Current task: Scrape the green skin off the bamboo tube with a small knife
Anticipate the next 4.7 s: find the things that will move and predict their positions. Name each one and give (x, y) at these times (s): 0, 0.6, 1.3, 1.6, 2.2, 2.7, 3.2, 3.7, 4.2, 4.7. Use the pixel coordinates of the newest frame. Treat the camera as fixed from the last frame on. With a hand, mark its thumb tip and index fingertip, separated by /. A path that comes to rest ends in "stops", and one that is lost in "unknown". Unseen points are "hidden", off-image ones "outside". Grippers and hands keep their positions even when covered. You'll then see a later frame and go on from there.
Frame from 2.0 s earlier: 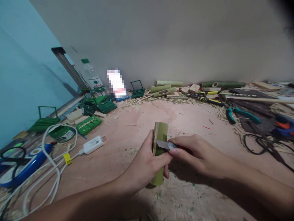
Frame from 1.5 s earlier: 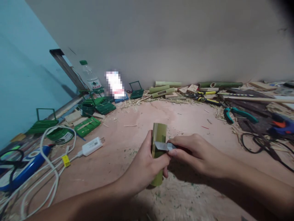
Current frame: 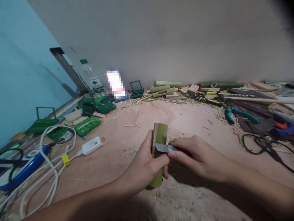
small knife with red handle: (171, 149) (172, 146) (175, 142) (172, 147) (172, 147) (172, 147) (171, 147) (182, 125) (173, 143) (172, 148)
right hand: (168, 152)/(173, 162) (170, 151)/(176, 159) (172, 145)/(176, 152) (168, 153)/(176, 159) (169, 151)/(177, 159) (169, 151)/(177, 159) (170, 149)/(178, 156) (178, 128)/(185, 138) (171, 148)/(171, 149) (170, 153)/(176, 159)

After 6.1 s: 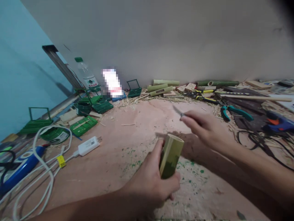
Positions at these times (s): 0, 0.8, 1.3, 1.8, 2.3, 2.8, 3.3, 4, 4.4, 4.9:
green bamboo tube: (168, 164) (156, 154) stops
small knife with red handle: (183, 115) (170, 141) (168, 145) (174, 126) (176, 127) (169, 145) (168, 143) (169, 142) (168, 145) (178, 124)
left hand: (179, 172)/(173, 150) (172, 152)/(165, 139) (171, 153)/(164, 140) (172, 153)/(164, 138) (173, 149)/(163, 136) (172, 151)/(163, 137) (171, 151)/(164, 140) (172, 153)/(164, 141) (170, 152)/(163, 140) (171, 151)/(164, 136)
right hand: (179, 120)/(183, 128) (169, 147)/(170, 151) (168, 150)/(172, 156) (174, 130)/(177, 138) (174, 131)/(172, 134) (168, 150)/(173, 157) (168, 147)/(171, 155) (168, 145)/(170, 152) (166, 148)/(173, 157) (175, 126)/(178, 136)

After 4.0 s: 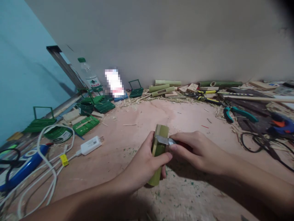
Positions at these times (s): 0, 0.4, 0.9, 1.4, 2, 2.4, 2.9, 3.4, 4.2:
green bamboo tube: (158, 154) (157, 153) (157, 153) (156, 152) (163, 163) (158, 154) stops
small knife with red handle: (171, 142) (170, 146) (180, 125) (171, 145) (185, 117) (180, 124) (177, 129) (170, 148) (168, 149)
left hand: (174, 154)/(166, 142) (172, 153)/(165, 141) (174, 151)/(166, 137) (173, 152)/(166, 138) (181, 160)/(172, 145) (175, 152)/(167, 141) (172, 151)/(167, 144) (171, 156)/(166, 145) (171, 158)/(166, 145)
right hand: (170, 146)/(173, 153) (168, 149)/(175, 158) (177, 126)/(180, 137) (169, 149)/(175, 158) (182, 119)/(183, 128) (177, 126)/(178, 135) (175, 132)/(174, 139) (167, 151)/(170, 161) (167, 153)/(169, 162)

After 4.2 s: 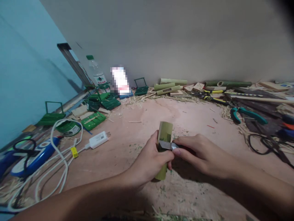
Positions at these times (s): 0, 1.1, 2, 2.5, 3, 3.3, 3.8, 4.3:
small knife with red handle: (174, 147) (179, 136) (175, 143) (190, 118) (177, 139) (175, 143) (175, 142) (181, 134)
left hand: (176, 155)/(172, 143) (180, 150)/(170, 139) (179, 152)/(173, 142) (182, 153)/(175, 145) (183, 152)/(173, 140) (179, 150)/(172, 140) (178, 151)/(172, 140) (181, 153)/(173, 144)
right hand: (173, 150)/(174, 159) (178, 139)/(180, 147) (175, 146)/(182, 155) (187, 120)/(193, 132) (176, 143)/(179, 150) (174, 147)/(181, 155) (175, 146)/(181, 154) (180, 135)/(183, 143)

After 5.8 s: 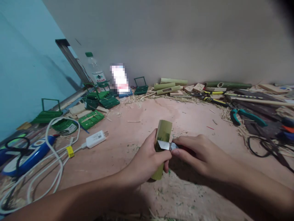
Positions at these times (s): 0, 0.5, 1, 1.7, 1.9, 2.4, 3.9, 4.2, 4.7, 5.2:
green bamboo tube: (161, 150) (162, 151) (162, 153) (162, 151) (162, 151) (162, 153) (166, 157) (164, 153) (164, 149) (164, 150)
small knife with red handle: (173, 147) (175, 144) (186, 122) (175, 145) (175, 144) (201, 109) (200, 113) (187, 123) (177, 142) (176, 143)
left hand: (173, 156)/(170, 144) (175, 155)/(171, 143) (178, 154)/(171, 142) (175, 154)/(171, 143) (176, 154)/(171, 143) (178, 154)/(170, 146) (186, 159)/(175, 147) (182, 155)/(173, 142) (179, 151)/(171, 140) (176, 151)/(170, 142)
right hand: (172, 149)/(175, 158) (172, 149)/(176, 156) (185, 125)/(187, 135) (173, 148)/(177, 158) (174, 147)/(179, 156) (199, 108)/(195, 118) (197, 109)/(194, 119) (184, 123)/(183, 132) (175, 145)/(178, 154) (175, 148)/(179, 157)

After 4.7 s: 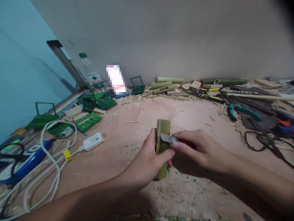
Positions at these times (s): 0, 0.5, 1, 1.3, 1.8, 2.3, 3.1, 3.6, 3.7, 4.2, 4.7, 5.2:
green bamboo tube: (162, 149) (163, 149) (163, 152) (163, 150) (161, 152) (165, 158) (162, 154) (162, 154) (162, 154) (162, 154) (162, 154) (159, 150)
small knife with red handle: (175, 141) (174, 142) (187, 116) (176, 140) (174, 143) (190, 113) (176, 139) (176, 140) (176, 140) (176, 140) (176, 140) (173, 145)
left hand: (177, 150)/(169, 139) (175, 150)/(168, 140) (178, 153)/(171, 141) (175, 150)/(169, 140) (174, 153)/(170, 142) (181, 159)/(174, 150) (178, 154)/(172, 140) (178, 154)/(172, 141) (179, 153)/(171, 141) (179, 153)/(171, 142) (178, 153)/(171, 142) (176, 151)/(167, 139)
right hand: (173, 144)/(176, 152) (173, 147)/(178, 155) (185, 119)/(189, 130) (174, 143)/(177, 151) (173, 146)/(178, 154) (187, 114)/(189, 125) (174, 142)/(174, 148) (174, 143)/(172, 147) (174, 143)/(172, 147) (174, 143)/(172, 147) (173, 143)/(172, 148) (171, 149)/(178, 156)

